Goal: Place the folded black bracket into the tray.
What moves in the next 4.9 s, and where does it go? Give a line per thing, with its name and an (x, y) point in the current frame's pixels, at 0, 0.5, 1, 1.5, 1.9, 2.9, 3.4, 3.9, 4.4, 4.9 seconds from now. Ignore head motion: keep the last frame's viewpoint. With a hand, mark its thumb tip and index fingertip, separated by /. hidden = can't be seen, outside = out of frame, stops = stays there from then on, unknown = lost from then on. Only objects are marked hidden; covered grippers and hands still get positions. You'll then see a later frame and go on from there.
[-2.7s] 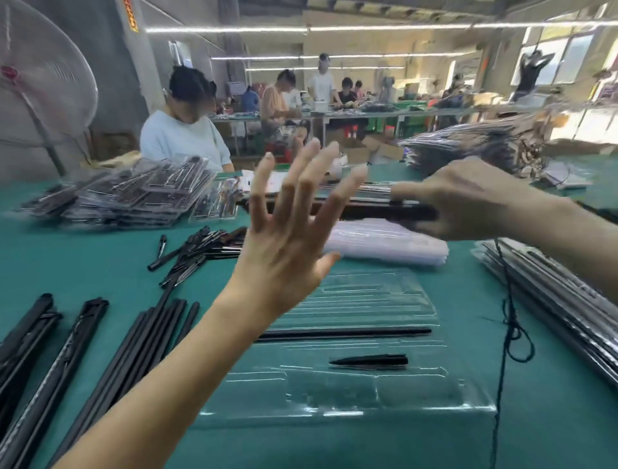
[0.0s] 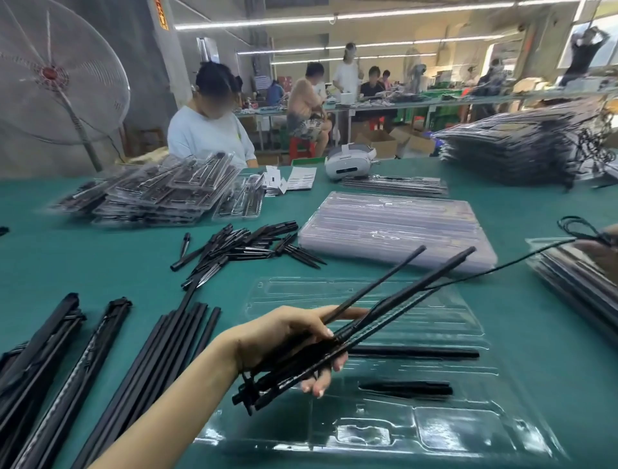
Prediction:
folded black bracket: hidden hidden hidden (343, 367) (353, 378) (357, 378) (353, 382) (352, 382) (347, 378) (347, 377)
black controller with cables: hidden hidden hidden (572, 271) (563, 283) (530, 281) (523, 287) (534, 281) (561, 299) (554, 299)

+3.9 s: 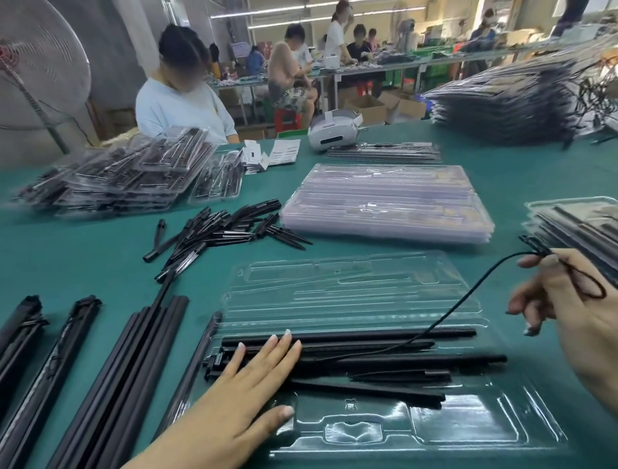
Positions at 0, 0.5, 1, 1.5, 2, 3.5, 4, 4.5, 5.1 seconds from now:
black controller with cables: (541, 253) (570, 272) (564, 272) (570, 282) (567, 289) (459, 385) hidden hidden hidden
left hand: (297, 421)/(298, 333) (298, 409)/(313, 348) (278, 402)/(278, 328) (283, 386)/(306, 365) (257, 464)/(302, 404) (532, 445)/(488, 405) unknown
right hand: (558, 251)/(527, 263) (599, 246)/(573, 306) (598, 239)/(550, 278) (538, 257)/(531, 289) (536, 268)/(522, 292) (500, 259)/(492, 281) unknown

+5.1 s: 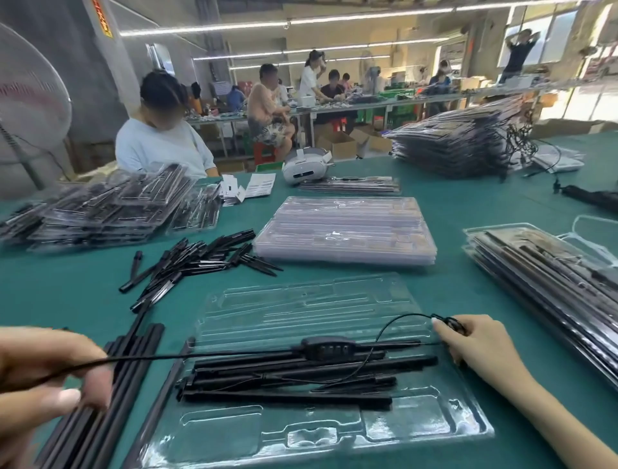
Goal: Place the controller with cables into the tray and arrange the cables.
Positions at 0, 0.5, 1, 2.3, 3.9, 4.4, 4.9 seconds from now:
black controller with cables: hidden (292, 333) (298, 372) (329, 437) (325, 437) (341, 430) (358, 426)

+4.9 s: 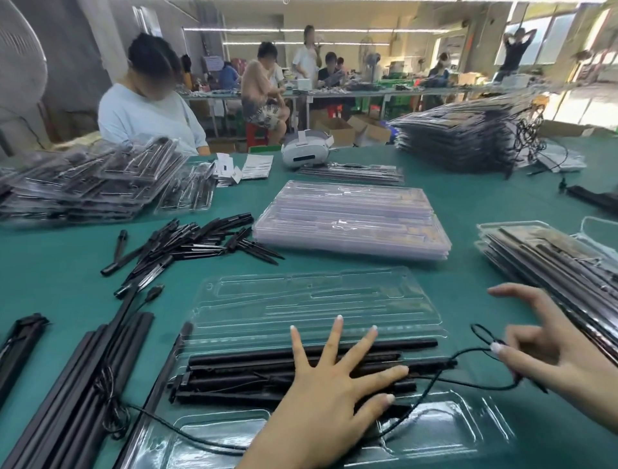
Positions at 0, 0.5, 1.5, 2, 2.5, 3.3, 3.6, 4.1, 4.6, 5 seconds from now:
black controller with cables: (377, 435) (380, 432) (414, 415) (417, 413) (414, 412) (416, 414) (419, 416) (418, 416) (418, 407) (423, 411)
left hand: (396, 394)/(417, 362) (395, 397)/(421, 364) (409, 420)/(436, 389) (409, 421)/(435, 390) (406, 418)/(432, 387) (405, 418)/(435, 387) (405, 421)/(438, 391) (404, 419)/(438, 392) (400, 419)/(446, 385) (401, 419)/(437, 387)

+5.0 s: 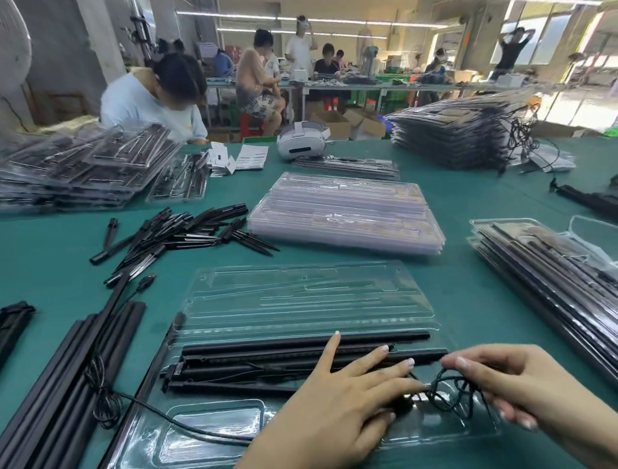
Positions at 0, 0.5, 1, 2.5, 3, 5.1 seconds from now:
black controller with cables: (415, 400) (417, 401) (405, 402) (401, 419) (393, 420) hidden
left hand: (393, 408)/(429, 378) (396, 408)/(415, 358) (397, 411)/(409, 356) (380, 387)/(406, 369) (385, 387)/(404, 363) unknown
right hand: (458, 370)/(438, 366) (420, 413)/(414, 376) (416, 410)/(408, 410) (425, 413)/(400, 407) (422, 412)/(403, 406) unknown

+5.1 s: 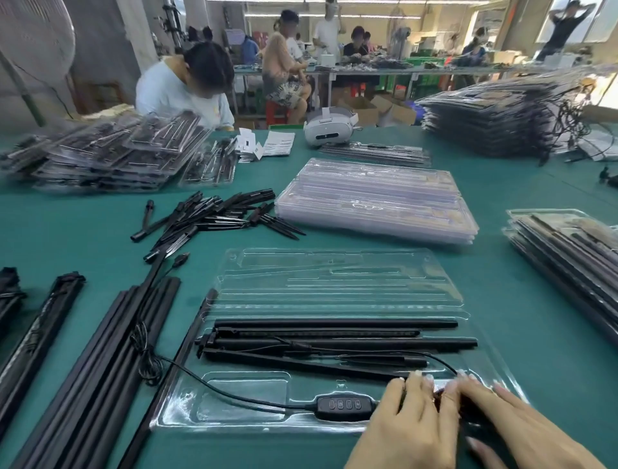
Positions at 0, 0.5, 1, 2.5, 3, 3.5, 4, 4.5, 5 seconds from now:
clear plastic clamshell tray: (336, 332) (336, 332) hidden hidden (337, 367) (326, 370) (329, 362) (326, 368) (324, 364)

